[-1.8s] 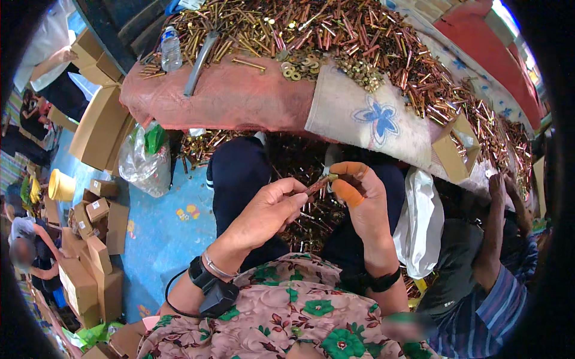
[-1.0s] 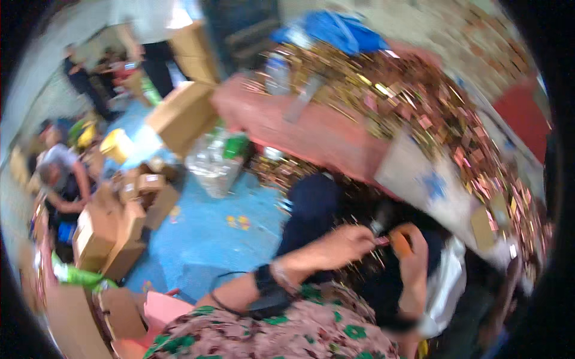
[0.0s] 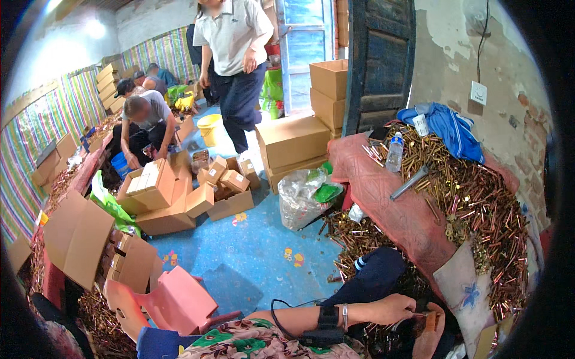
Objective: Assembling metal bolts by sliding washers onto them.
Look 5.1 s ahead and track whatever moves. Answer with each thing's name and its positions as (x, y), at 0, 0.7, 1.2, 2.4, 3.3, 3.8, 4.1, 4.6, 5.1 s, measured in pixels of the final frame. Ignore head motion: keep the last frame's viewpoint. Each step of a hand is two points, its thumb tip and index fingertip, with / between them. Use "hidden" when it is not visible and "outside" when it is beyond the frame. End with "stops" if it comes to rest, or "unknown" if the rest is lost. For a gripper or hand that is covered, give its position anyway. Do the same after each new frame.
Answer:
long brass bolt: (430, 207) (430, 207) (430, 207) (430, 207) (430, 207) (432, 209) (439, 214) (450, 225) (463, 236)
copper-colored sleeve: hidden hidden hidden hidden hidden hidden hidden (445, 207) (464, 242)
left hand: (412, 315)/(410, 314) (409, 318)/(407, 317) (409, 315)/(406, 314) (415, 291)/(421, 282) (438, 236)/(441, 224) (428, 213)/(430, 207) (439, 208)/(436, 205) (445, 213)/(441, 213) (458, 244)/(458, 246)
right hand: (433, 310)/(430, 309) (432, 316)/(428, 316) (428, 313)/(423, 317) (437, 310)/(436, 308) (452, 245)/(455, 238) (446, 246)/(450, 240) (446, 247)/(450, 242) (452, 245)/(456, 240) (463, 246)/(462, 243)

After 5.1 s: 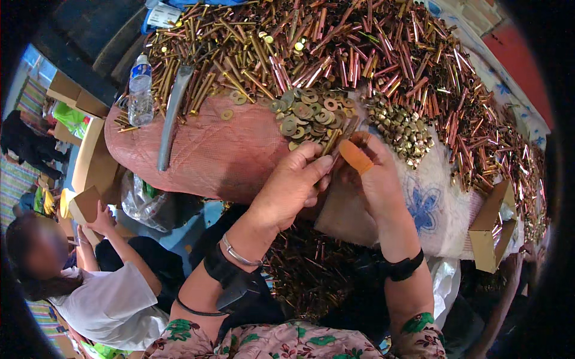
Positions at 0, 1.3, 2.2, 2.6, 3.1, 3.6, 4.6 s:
long brass bolt: (329, 145) (346, 176) (316, 154) (301, 144) hidden hidden hidden
copper-colored sleeve: (345, 137) (374, 153) (341, 155) (360, 143) hidden hidden hidden
left hand: (329, 158)/(336, 156) (349, 183)/(348, 177) (324, 161)/(335, 166) (305, 163)/(314, 165) (324, 166)/(326, 158) (328, 165)/(329, 157) (320, 154)/(325, 155)
right hand: (349, 146)/(343, 136) (382, 156)/(379, 139) (333, 170)/(333, 162) (354, 149)/(359, 132) (357, 153)/(360, 135) (377, 142)/(371, 131) (371, 148)/(363, 133)

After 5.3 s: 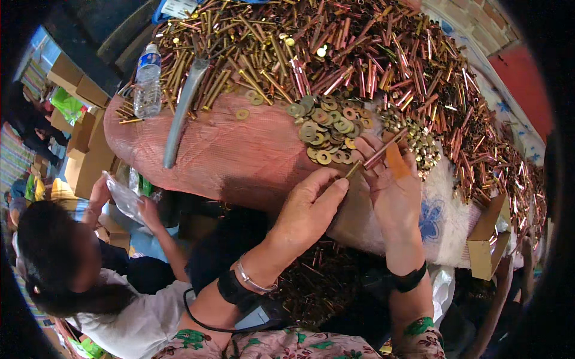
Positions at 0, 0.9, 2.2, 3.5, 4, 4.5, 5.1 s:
long brass bolt: (351, 171) (342, 181) (351, 175) (360, 186) (359, 186) stops
copper-colored sleeve: (385, 149) (342, 182) (349, 177) (358, 187) stops
left hand: (346, 181)/(349, 183) (333, 177)/(342, 180) (348, 185)/(351, 190) (353, 198)/(355, 197) (349, 200)/(351, 196) (353, 197)/(355, 195) (348, 194)/(355, 202)
right hand: (397, 150)/(390, 137) (355, 172)/(356, 163) (387, 166)/(388, 157) (378, 172)/(373, 168) (384, 168)/(374, 167) (377, 177)/(373, 164) (386, 177)/(386, 160)

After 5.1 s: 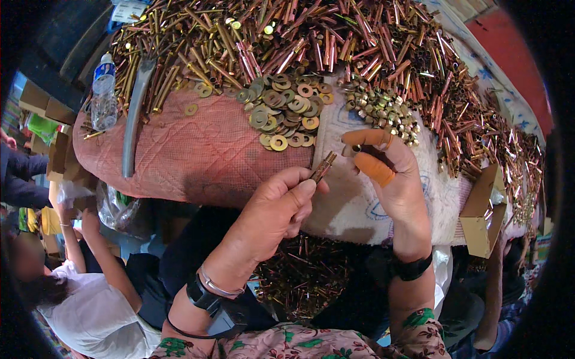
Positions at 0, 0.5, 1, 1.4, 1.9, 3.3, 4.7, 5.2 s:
long brass bolt: (322, 169) (329, 171) (329, 175) (328, 183) (339, 229) (310, 317) (305, 280) hidden
copper-colored sleeve: (320, 171) (327, 173) (327, 177) (325, 185) (333, 235) (308, 316) (303, 280) hidden
small brass nut: (348, 151) (347, 156) (345, 160) hidden hidden hidden (321, 275) hidden
left hand: (313, 183)/(324, 191) (319, 186)/(326, 187) (323, 190)/(327, 188) (326, 193)/(326, 186) (324, 246)/(322, 239) (299, 323)/(302, 319) (296, 291)/(298, 274) (282, 191)/(275, 177)
right hand: (358, 158)/(356, 139) (349, 165)/(347, 144) (349, 169)/(348, 150) (354, 165)/(356, 161) (360, 213)/(357, 209) (324, 311)/(328, 304) (373, 295)/(371, 289) (414, 248)/(415, 240)

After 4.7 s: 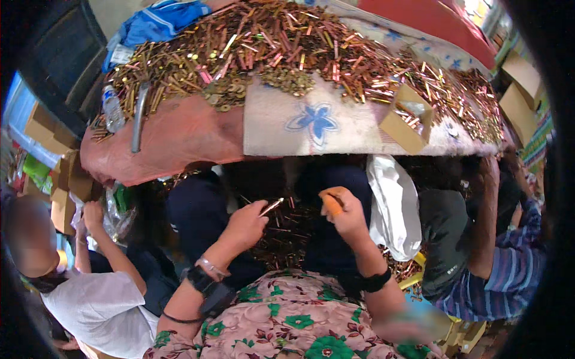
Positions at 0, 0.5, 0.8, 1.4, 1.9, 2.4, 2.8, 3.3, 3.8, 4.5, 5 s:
left hand: (266, 218)/(264, 204) (233, 134)/(228, 127) (240, 115)/(236, 110) (190, 100)/(193, 91) (184, 100)/(182, 91) (215, 99)/(212, 91) (202, 96)/(198, 89) (204, 96)/(200, 93) (227, 110)/(231, 111) (228, 112)/(233, 110) (234, 115)/(239, 113)
right hand: (326, 199)/(323, 196) (340, 151)/(338, 146) (319, 130)/(319, 125) (285, 126)/(287, 116) (284, 120)/(284, 109) (283, 120)/(284, 109) (281, 119)/(282, 110) (279, 121)/(281, 118) (291, 117)/(292, 110) (249, 102)/(255, 93) (255, 97)/(260, 90)

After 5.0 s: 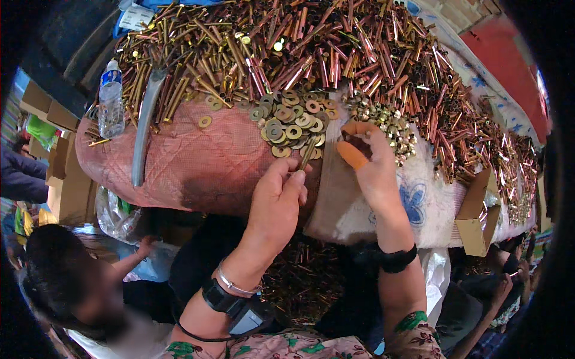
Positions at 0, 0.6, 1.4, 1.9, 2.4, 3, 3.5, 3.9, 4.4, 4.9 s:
long brass bolt: (306, 155) (326, 166) (333, 172) (339, 172) (347, 172) (343, 173) (345, 168) (342, 165) (342, 168) (319, 154)
flat metal washer: hidden hidden hidden hidden (347, 173) (344, 171) (342, 171) (340, 169) (334, 180) hidden
left hand: (302, 172)/(309, 167) (319, 180)/(321, 176) (331, 176)/(327, 171) (341, 186)/(339, 179) (338, 188)/(342, 184) (333, 191)/(337, 183) (332, 191)/(337, 181) (324, 171)/(335, 174) (318, 159)/(343, 172) (319, 173)/(323, 178)
right hand: (339, 145)/(346, 133) (347, 152)/(347, 141) (360, 166)/(355, 148) (358, 174)/(352, 159) (358, 181)/(349, 158) (351, 177)/(344, 162) (349, 177)/(342, 163) (357, 175)/(347, 162) (343, 180)/(337, 172) (340, 182)/(338, 171)

